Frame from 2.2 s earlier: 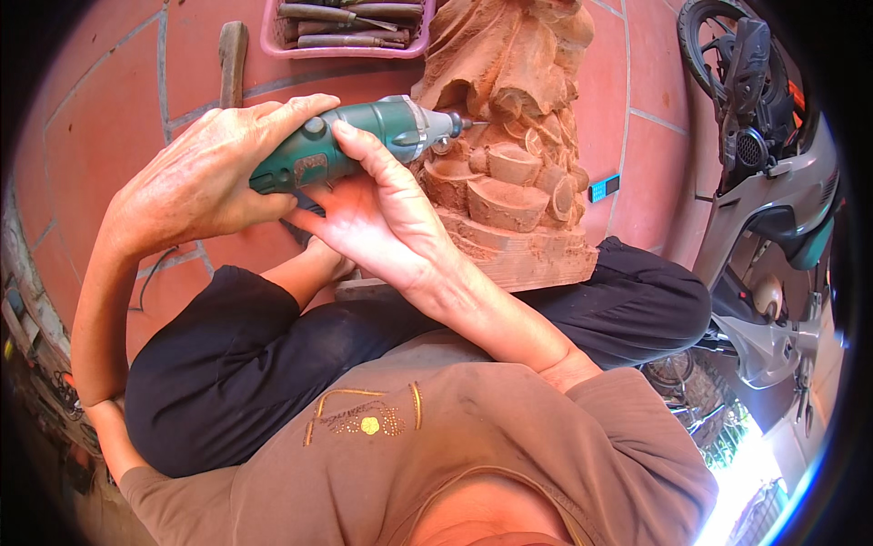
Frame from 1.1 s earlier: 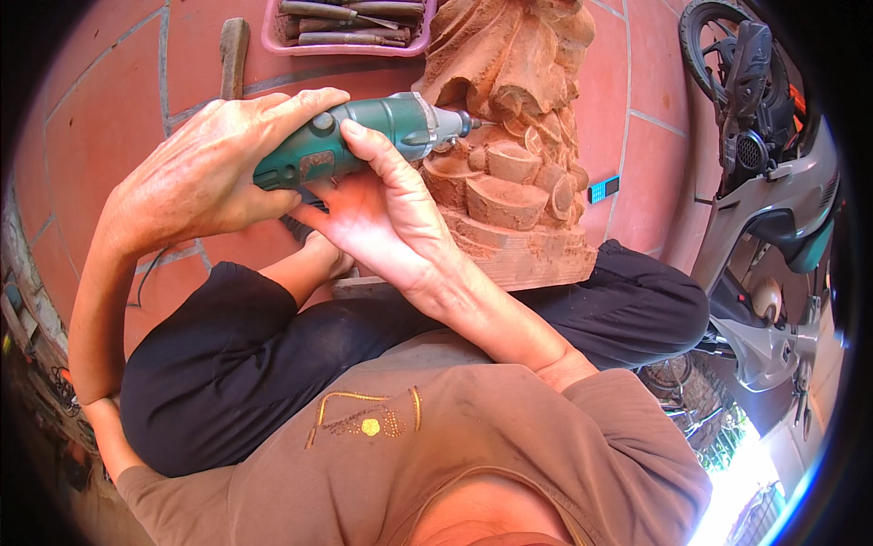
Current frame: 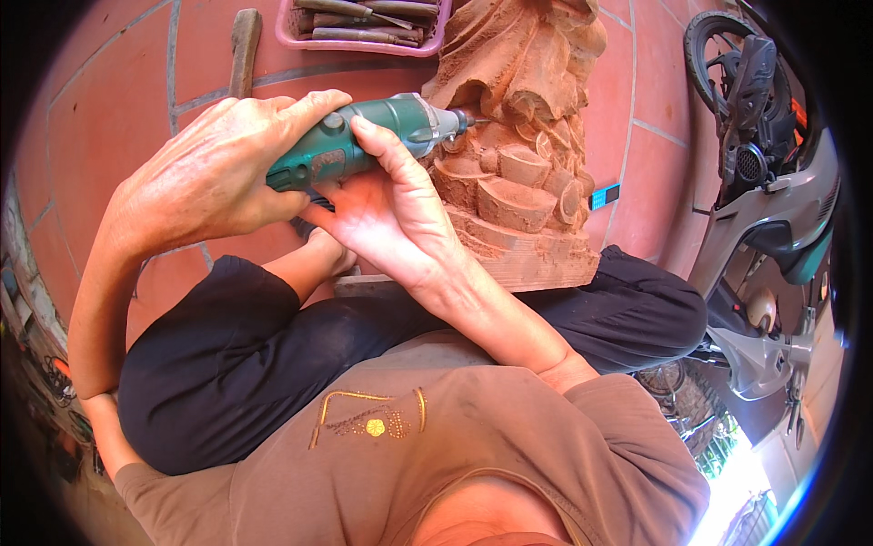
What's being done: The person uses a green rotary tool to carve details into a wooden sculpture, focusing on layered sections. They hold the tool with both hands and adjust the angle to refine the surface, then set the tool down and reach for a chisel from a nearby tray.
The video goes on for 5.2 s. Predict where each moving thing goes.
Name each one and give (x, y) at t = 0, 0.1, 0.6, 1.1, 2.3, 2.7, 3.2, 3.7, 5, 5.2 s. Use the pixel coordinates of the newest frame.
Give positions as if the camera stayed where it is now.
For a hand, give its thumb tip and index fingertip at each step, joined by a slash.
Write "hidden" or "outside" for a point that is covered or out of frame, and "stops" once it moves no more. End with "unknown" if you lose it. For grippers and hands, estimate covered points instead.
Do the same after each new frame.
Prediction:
green rotary tool: (368, 136) (367, 138) (326, 151) (341, 143) (362, 139) (362, 141) (358, 135) (355, 147) (364, 140) (361, 143)
left hand: (280, 191)/(339, 100) (278, 195)/(338, 101) (256, 219)/(293, 115) (288, 205)/(315, 111) (310, 198)/(334, 108) (302, 199)/(333, 108) (295, 198)/(329, 104) (296, 207)/(325, 116) (310, 194)/(338, 105) (300, 199)/(333, 108)
right hand: (363, 123)/(334, 115) (362, 126)/(334, 118) (304, 157)/(287, 141) (320, 143)/(317, 133) (347, 132)/(336, 123) (347, 135)/(334, 125) (342, 132)/(327, 120) (338, 140)/(322, 130) (352, 129)/(337, 119) (345, 133)/(328, 120)

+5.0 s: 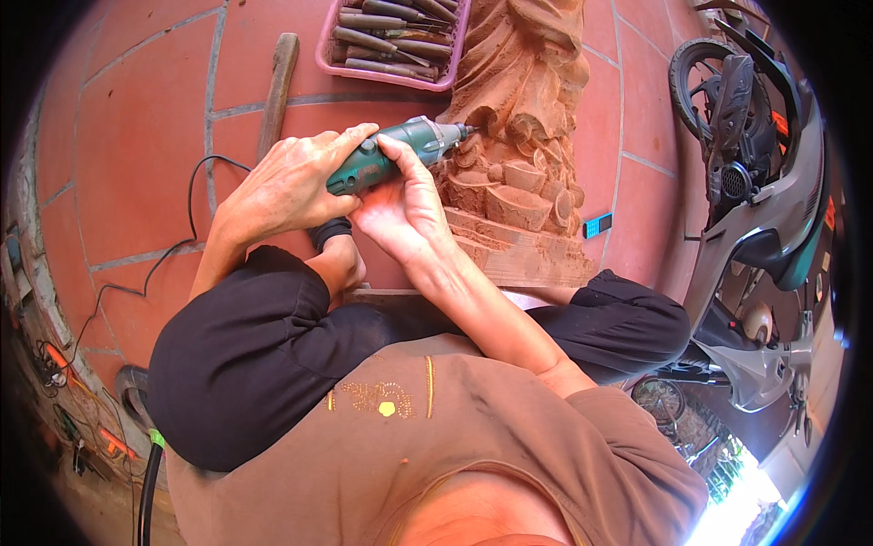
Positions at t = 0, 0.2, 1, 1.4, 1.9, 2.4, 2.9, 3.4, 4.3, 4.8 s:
green rotary tool: (391, 152) (390, 152) (393, 143) (395, 139) (393, 145) (367, 158) (393, 142) (363, 159) (371, 148) (367, 158)
left hand: (341, 194)/(373, 119) (333, 196)/(370, 120) (338, 186)/(372, 111) (338, 183)/(374, 107) (337, 186)/(374, 111) (312, 199)/(347, 125) (332, 185)/(372, 109) (308, 205)/(344, 129) (310, 196)/(350, 118) (312, 201)/(348, 125)
right hand: (383, 140)/(368, 133) (379, 140)/(362, 132) (386, 129)/(366, 122) (388, 125)/(370, 118) (386, 129)/(365, 123) (360, 142)/(342, 139) (384, 126)/(366, 120) (355, 143)/(339, 141) (360, 135)/(344, 131) (358, 143)/(342, 140)

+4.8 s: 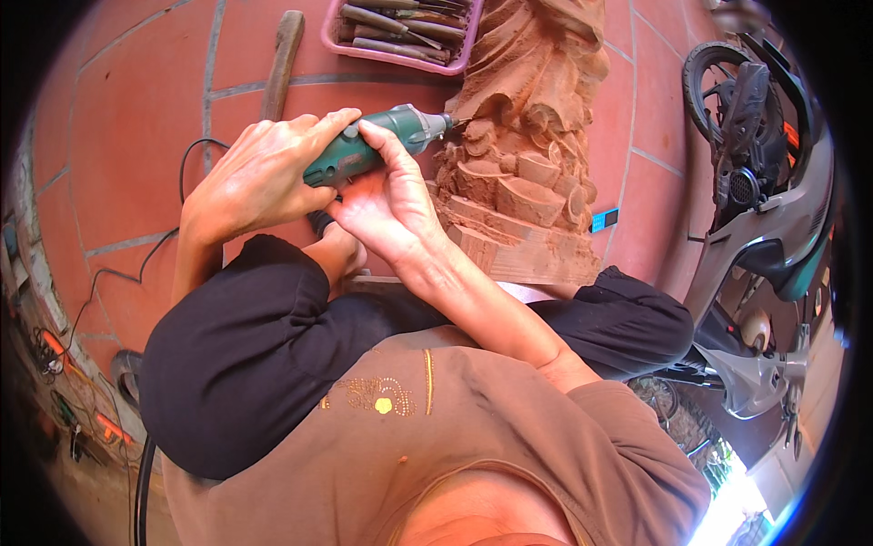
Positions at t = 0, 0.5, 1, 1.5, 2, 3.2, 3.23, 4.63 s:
green rotary tool: (374, 142) (386, 137) (356, 152) (361, 149) (368, 137) (372, 136) (372, 137) (360, 140)
left hand: (313, 186)/(354, 107) (323, 182)/(364, 106) (303, 203)/(334, 123) (305, 209)/(342, 122) (311, 193)/(351, 109) (314, 194)/(355, 109) (315, 194)/(356, 108) (302, 196)/(343, 116)
right hand: (365, 126)/(347, 122) (376, 122)/(358, 118) (343, 139)/(329, 139) (347, 131)/(328, 143) (356, 121)/(336, 131) (362, 117)/(339, 128) (362, 117)/(340, 128) (347, 127)/(333, 130)

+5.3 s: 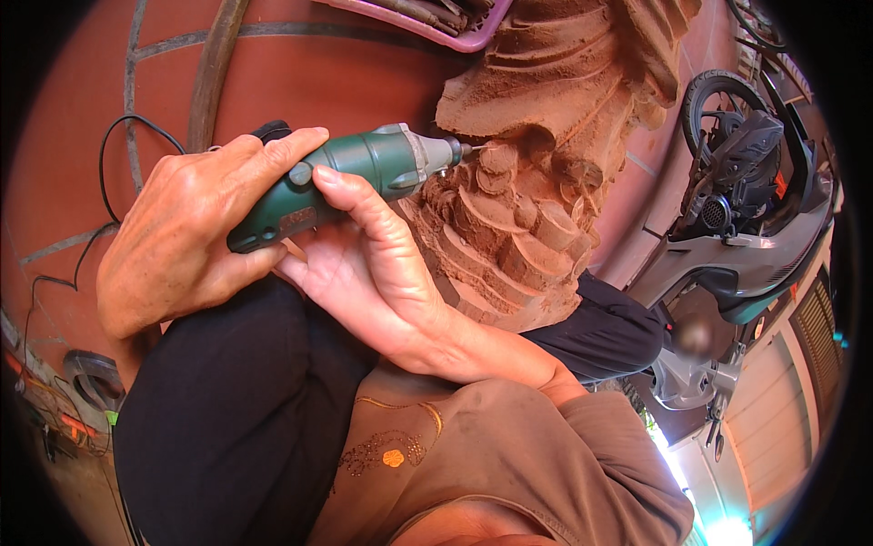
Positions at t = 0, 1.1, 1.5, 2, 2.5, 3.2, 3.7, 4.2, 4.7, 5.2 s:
green rotary tool: (345, 177) (344, 183) (342, 186) (340, 192) (338, 187) (363, 160) (363, 161) (359, 167) (357, 173) (361, 165)
left hand: (265, 245)/(324, 126) (265, 250)/(322, 131) (260, 253)/(319, 136) (260, 255)/(315, 141) (258, 253)/(316, 132) (270, 235)/(343, 111) stops
right hand: (334, 167)/(296, 157) (335, 176)/(294, 164) (335, 183)/(293, 170) (328, 195)/(290, 175) (326, 187)/(282, 173) (365, 147)/(314, 140) (364, 147)/(314, 141) (358, 157)/(306, 150) (355, 169)/(306, 156) (363, 154)/(308, 148)

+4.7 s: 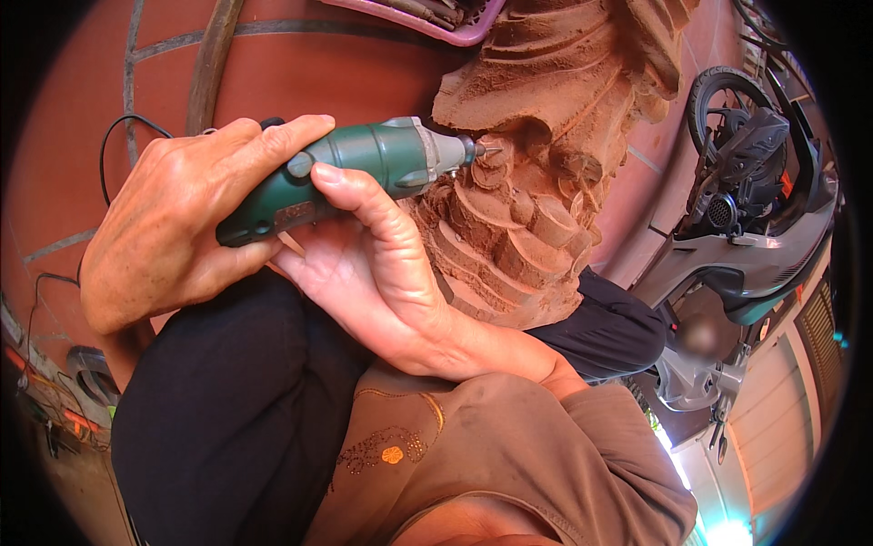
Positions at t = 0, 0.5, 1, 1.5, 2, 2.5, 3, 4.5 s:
green rotary tool: (345, 168) (349, 160) (347, 166) (342, 174) (336, 181) stops
left hand: (256, 241)/(325, 113) (264, 238)/(326, 110) (260, 242)/(325, 115) (260, 244)/(323, 119) (256, 251)/(314, 127) stops
right hand: (339, 164)/(294, 152) (346, 149)/(297, 144) (338, 159)/(298, 149) (332, 174)/(294, 157) (323, 181)/(281, 164) (312, 197)/(282, 175) unknown

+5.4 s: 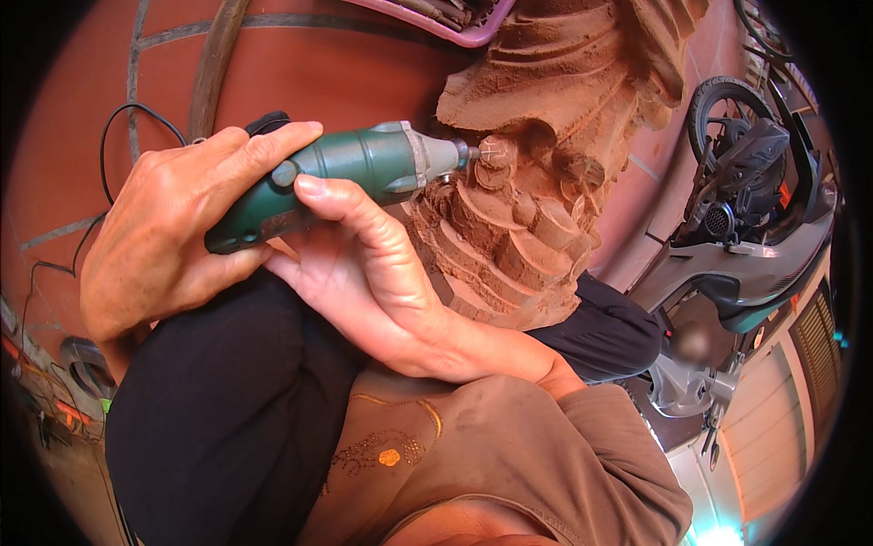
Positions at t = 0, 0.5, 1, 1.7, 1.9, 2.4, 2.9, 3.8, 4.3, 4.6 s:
green rotary tool: (334, 175) (354, 161) (363, 153) (355, 165) (351, 169) (343, 176) (333, 184) (329, 181) (333, 171) (335, 169)
left hand: (250, 248)/(313, 122) (266, 234)/(335, 109) (267, 220)/(345, 102) (267, 241)/(334, 114) (266, 243)/(330, 117) (267, 244)/(324, 122) (253, 249)/(311, 131) (248, 254)/(303, 136) (250, 245)/(307, 125) (250, 244)/(306, 126)
right hand: (318, 177)/(282, 160) (342, 156)/(309, 143) (351, 154)/(336, 132) (337, 164)/(313, 147) (333, 171)/(306, 149) (326, 186)/(295, 159) (315, 189)/(284, 167) (311, 182)/(282, 166) (316, 163)/(291, 158) (314, 169)/(290, 159)

